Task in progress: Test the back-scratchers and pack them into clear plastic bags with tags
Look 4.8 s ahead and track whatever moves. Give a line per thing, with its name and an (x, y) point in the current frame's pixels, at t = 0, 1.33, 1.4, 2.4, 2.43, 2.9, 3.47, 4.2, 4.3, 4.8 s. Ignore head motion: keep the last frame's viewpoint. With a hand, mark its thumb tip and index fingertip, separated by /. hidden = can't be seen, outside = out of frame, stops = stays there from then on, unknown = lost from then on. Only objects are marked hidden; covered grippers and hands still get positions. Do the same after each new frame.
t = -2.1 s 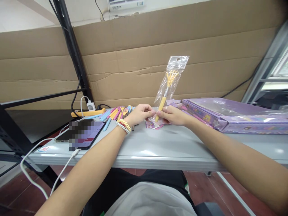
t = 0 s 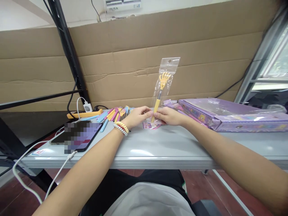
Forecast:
yellow back-scratcher in clear plastic bag: (161, 91) (156, 95) (156, 96) (156, 94) (157, 93) (157, 95) (156, 98) (154, 92) (151, 89) (139, 90)
left hand: (154, 113)/(153, 115) (157, 117)/(153, 121) (156, 117)/(152, 122) (153, 116)/(149, 119) (154, 116)/(149, 119) (158, 119)/(153, 120) (158, 122)/(155, 125) (154, 117)/(151, 121) (151, 115)/(149, 118) (146, 107)/(143, 111)
right hand: (153, 114)/(159, 120) (152, 116)/(161, 122) (152, 116)/(161, 122) (151, 116)/(160, 123) (151, 116)/(160, 123) (152, 117)/(159, 124) (153, 117)/(162, 126) (154, 111)/(160, 122) (156, 109)/(159, 120) (159, 107)/(163, 117)

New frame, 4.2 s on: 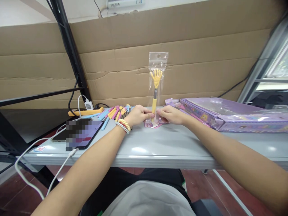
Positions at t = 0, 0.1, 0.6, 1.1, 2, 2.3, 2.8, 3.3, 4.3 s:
yellow back-scratcher in clear plastic bag: (156, 90) (153, 87) (140, 88) (138, 86) (136, 83) (139, 83) (143, 87) stops
left hand: (155, 115)/(152, 120) (153, 113)/(151, 117) (147, 105)/(144, 110) (143, 105)/(141, 109) (140, 105)/(138, 108) (141, 107)/(140, 109) (143, 109)/(142, 112) stops
right hand: (156, 110)/(161, 121) (157, 108)/(160, 118) (161, 105)/(164, 116) (165, 103)/(167, 112) (167, 111)/(169, 112) (162, 120)/(163, 116) (165, 118)/(163, 115) (165, 115)/(163, 114) (164, 113)/(170, 115)

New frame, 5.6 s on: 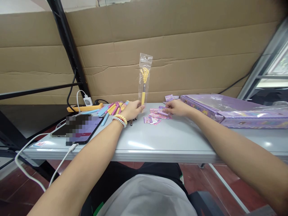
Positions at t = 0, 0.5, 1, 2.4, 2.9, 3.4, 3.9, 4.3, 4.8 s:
yellow back-scratcher in clear plastic bag: (144, 82) (149, 81) (153, 80) (143, 78) (131, 72) (131, 73) (131, 89) (134, 89) (147, 98)
left hand: (144, 106)/(142, 109) (144, 107)/(141, 110) (144, 107)/(142, 109) (142, 104)/(143, 106) (140, 100)/(141, 99) (140, 100)/(142, 99) (141, 96)/(139, 102) (144, 100)/(141, 105) (151, 110)/(145, 112)

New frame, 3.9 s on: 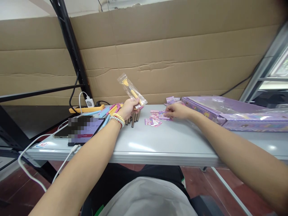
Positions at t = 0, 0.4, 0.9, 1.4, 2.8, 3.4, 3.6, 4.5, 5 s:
yellow back-scratcher in clear plastic bag: (132, 91) (135, 90) (148, 100) (149, 100) (160, 109) (162, 109) (162, 109) (163, 107) (158, 105)
purple paper tag: hidden hidden hidden (168, 112) (177, 96) (178, 96) (178, 96) (187, 92) (184, 93)
left hand: (142, 98)/(140, 104) (145, 102)/(142, 107) (152, 112)/(146, 114) (150, 114)/(145, 115) (149, 121)/(146, 123) (149, 121)/(147, 124) (150, 121)/(147, 123) (150, 120)/(146, 123) (145, 115)/(142, 118)
right hand: (164, 115)/(169, 116) (166, 116)/(166, 115) (162, 116)/(165, 114) (166, 118)/(169, 116) (174, 98)/(174, 98) (177, 99)/(179, 100) (176, 98)/(179, 99) (184, 94)/(183, 93) (180, 96)/(182, 94)

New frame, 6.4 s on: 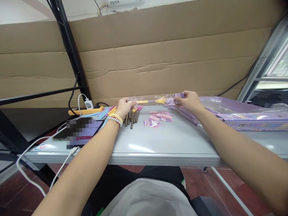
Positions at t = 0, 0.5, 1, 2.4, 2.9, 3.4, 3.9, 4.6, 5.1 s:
purple paper tag: (180, 96) (181, 95) (180, 95) (176, 97) (175, 99) (173, 99) stops
right hand: (174, 99)/(178, 99) (174, 99)/(177, 95) (172, 99)/(180, 98) (172, 102)/(174, 97) (173, 100)/(173, 100) (174, 101)/(172, 102) (173, 104)/(172, 103) (175, 102)/(173, 102) (175, 101)/(174, 101)

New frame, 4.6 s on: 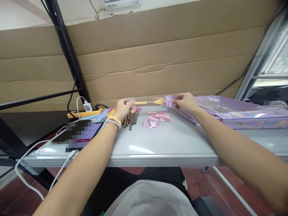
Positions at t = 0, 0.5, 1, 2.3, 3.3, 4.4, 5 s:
yellow back-scratcher in clear plastic bag: (150, 102) (152, 104) (153, 104) (154, 104) (155, 104) (158, 106) (159, 108)
purple paper tag: (169, 101) (170, 100) (170, 98) (172, 100) (174, 98) (175, 94) (174, 94)
left hand: (134, 103)/(133, 103) (138, 107)/(135, 108) (140, 110)/(138, 110) (140, 110)/(138, 109) (142, 110)/(139, 108) (145, 118)/(144, 116) (148, 123)/(142, 122)
right hand: (173, 102)/(172, 102) (173, 102)/(173, 101) (175, 98)/(174, 98) (171, 101)/(172, 100) (173, 98)/(175, 102) (172, 97)/(173, 96) (169, 97)/(172, 98)

